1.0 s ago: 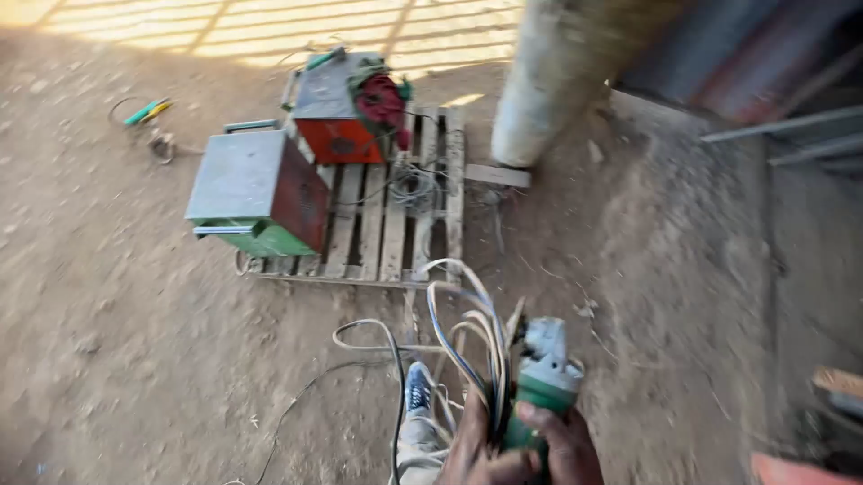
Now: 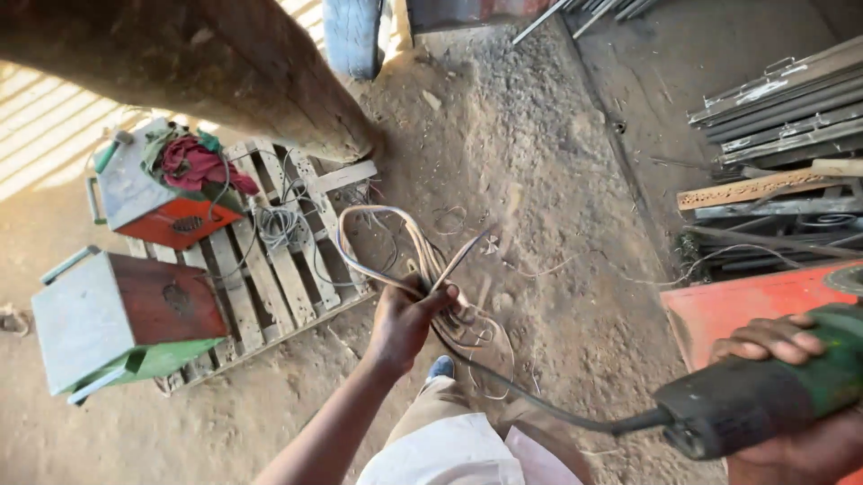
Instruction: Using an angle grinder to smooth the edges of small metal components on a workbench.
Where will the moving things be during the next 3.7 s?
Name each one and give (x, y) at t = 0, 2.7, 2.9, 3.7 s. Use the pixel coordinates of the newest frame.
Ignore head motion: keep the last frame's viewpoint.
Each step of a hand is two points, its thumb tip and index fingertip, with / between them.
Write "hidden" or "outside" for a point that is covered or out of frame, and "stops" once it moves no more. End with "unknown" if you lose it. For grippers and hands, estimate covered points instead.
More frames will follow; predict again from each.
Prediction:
green angle grinder: (796, 377) (779, 264) (757, 404) (698, 241)
long grey power cable: (425, 276) hidden outside (552, 434)
right hand: outside/(812, 323) (820, 216)/(788, 208) (767, 387)/(741, 345) (713, 238)/(674, 240)

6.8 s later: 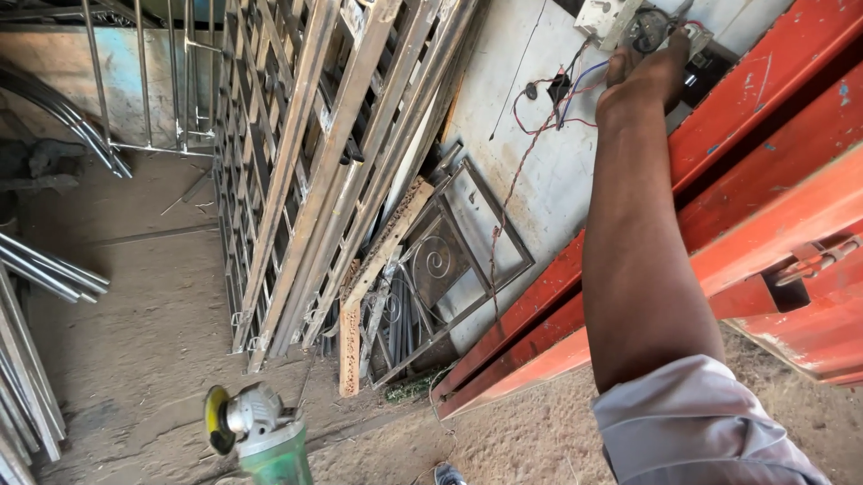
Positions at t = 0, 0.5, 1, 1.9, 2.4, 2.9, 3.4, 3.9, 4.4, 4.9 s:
green angle grinder: hidden hidden (335, 476) outside outside outside outside outside outside outside
right hand: (689, 34)/(653, 41) (679, 52)/(660, 31) (472, 228)/(472, 278) outside/(426, 458) outside outside outside outside outside outside

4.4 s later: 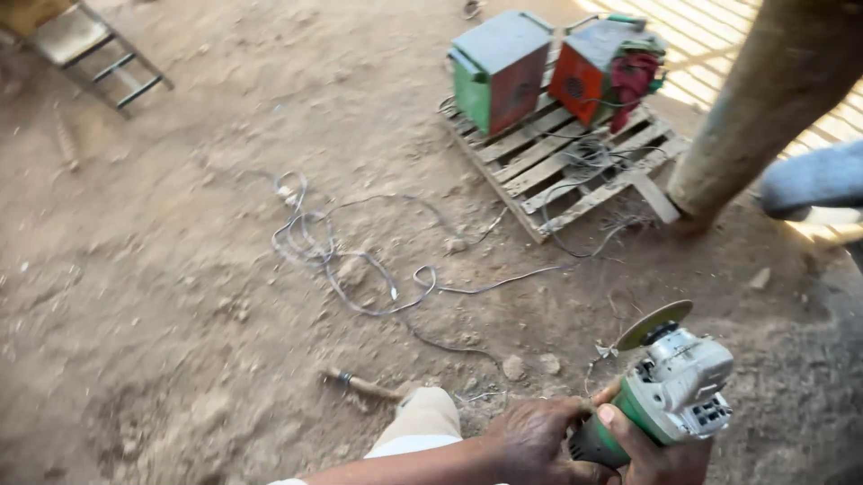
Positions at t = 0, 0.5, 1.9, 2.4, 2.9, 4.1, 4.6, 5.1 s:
green angle grinder: (647, 411) (415, 308) (63, 38) outside outside outside outside outside
long grey power cable: (337, 256) (337, 256) (337, 256) (337, 256) (247, 91) (130, 72) outside outside
left hand: (602, 474)/(599, 413) (404, 352)/(433, 316) (76, 46)/(100, 45) outside outside outside outside outside
right hand: (603, 409)/(609, 400) (387, 327)/(392, 315) unknown

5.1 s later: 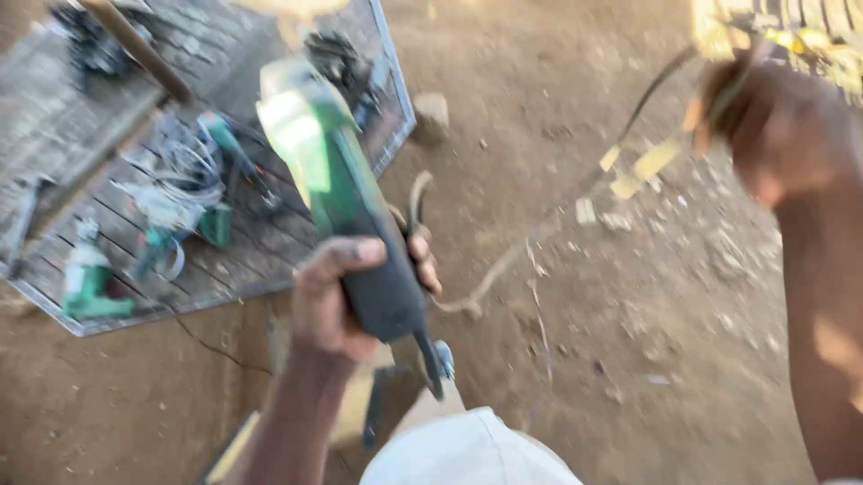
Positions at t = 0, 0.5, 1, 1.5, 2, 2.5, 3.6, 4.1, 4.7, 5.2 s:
green angle grinder: (340, 199) (313, 136) (352, 149) (503, 53) outside outside outside outside outside outside
long grey power cable: (566, 209) (476, 172) (447, 237) (468, 154) stops
left hand: (377, 242)/(400, 222) (341, 165)/(361, 162) (388, 176)/(382, 172) (522, 85)/(498, 79) (573, 11)/(540, 9) outside outside outside outside outside
right hand: (765, 100)/(742, 146) (516, 154)/(517, 157) (431, 172)/(426, 176) (497, 58)/(478, 65) outside outside outside outside outside outside

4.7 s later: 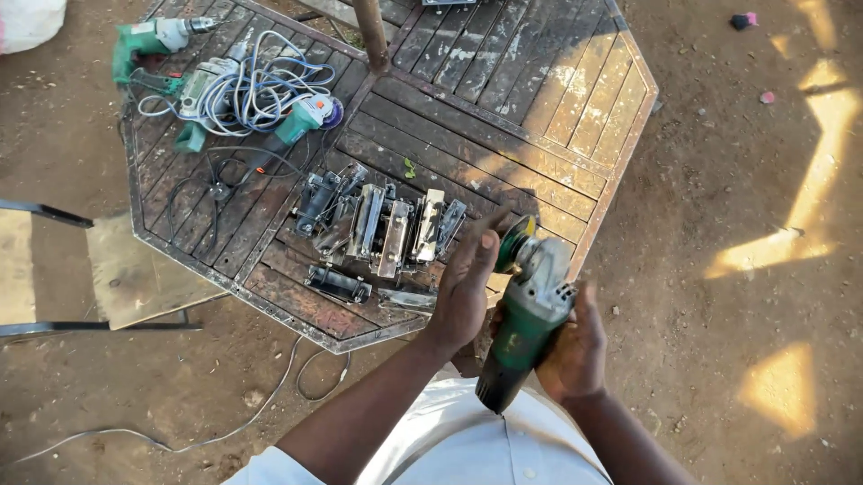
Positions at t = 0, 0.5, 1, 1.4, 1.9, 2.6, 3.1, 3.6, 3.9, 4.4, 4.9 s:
green angle grinder: (525, 326) (510, 335) (563, 356) (569, 365) (560, 356) (555, 356) (559, 360) (565, 350) (570, 345) (601, 289) (618, 279)
left hand: (490, 245)/(511, 208) (468, 232)/(519, 228) (553, 262)/(569, 254) (570, 293)/(579, 285) (532, 269)/(553, 276) (523, 275)/(539, 274) (534, 284)/(551, 282) (528, 261)/(555, 264) (547, 252)/(571, 258) (595, 384)/(558, 335) (634, 390)/(593, 344)
right hand: (595, 290)/(518, 277) (551, 287)/(511, 281) (590, 284)/(540, 293) (584, 282)/(554, 287) (574, 290)/(531, 297) (576, 302)/(535, 301) (582, 308)/(540, 306) (587, 290)/(549, 292) (597, 285)/(564, 287) (685, 227)/(602, 235) (602, 260)/(589, 253)

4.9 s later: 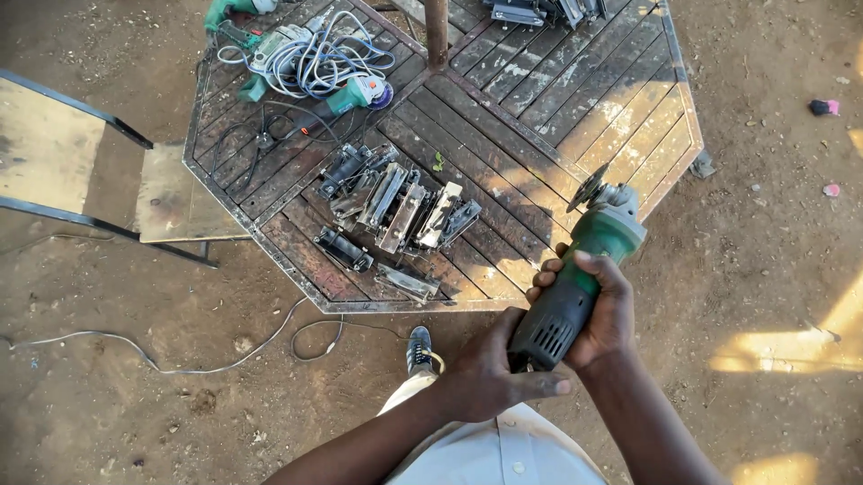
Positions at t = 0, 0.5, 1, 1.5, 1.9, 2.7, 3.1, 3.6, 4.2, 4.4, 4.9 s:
green angle grinder: (580, 280) (571, 276) (636, 241) (673, 213) (668, 234) (546, 280) (532, 283) (526, 288) (526, 282) (528, 290) (538, 314)
long grey power cable: (243, 358) (229, 369) (370, 422) (370, 446) (354, 426) (176, 434) stops
left hand: (563, 380)/(544, 339) (515, 351)/(542, 367) (352, 433)/(352, 439) outside (360, 428)/(359, 430) (487, 361)/(477, 333) (454, 341)/(445, 341) (481, 359)/(457, 359) (482, 360)/(461, 359) (449, 337)/(446, 343) (410, 299)/(422, 279)
right hand: (570, 261)/(563, 255) (565, 253)/(554, 252) (624, 225)/(613, 215) (678, 194)/(664, 189) (666, 216)/(661, 202) (537, 258)/(544, 257) (520, 263)/(528, 261) (514, 275)/(522, 271) (509, 273)/(517, 272) (509, 277)/(512, 278) (515, 317)/(523, 302)

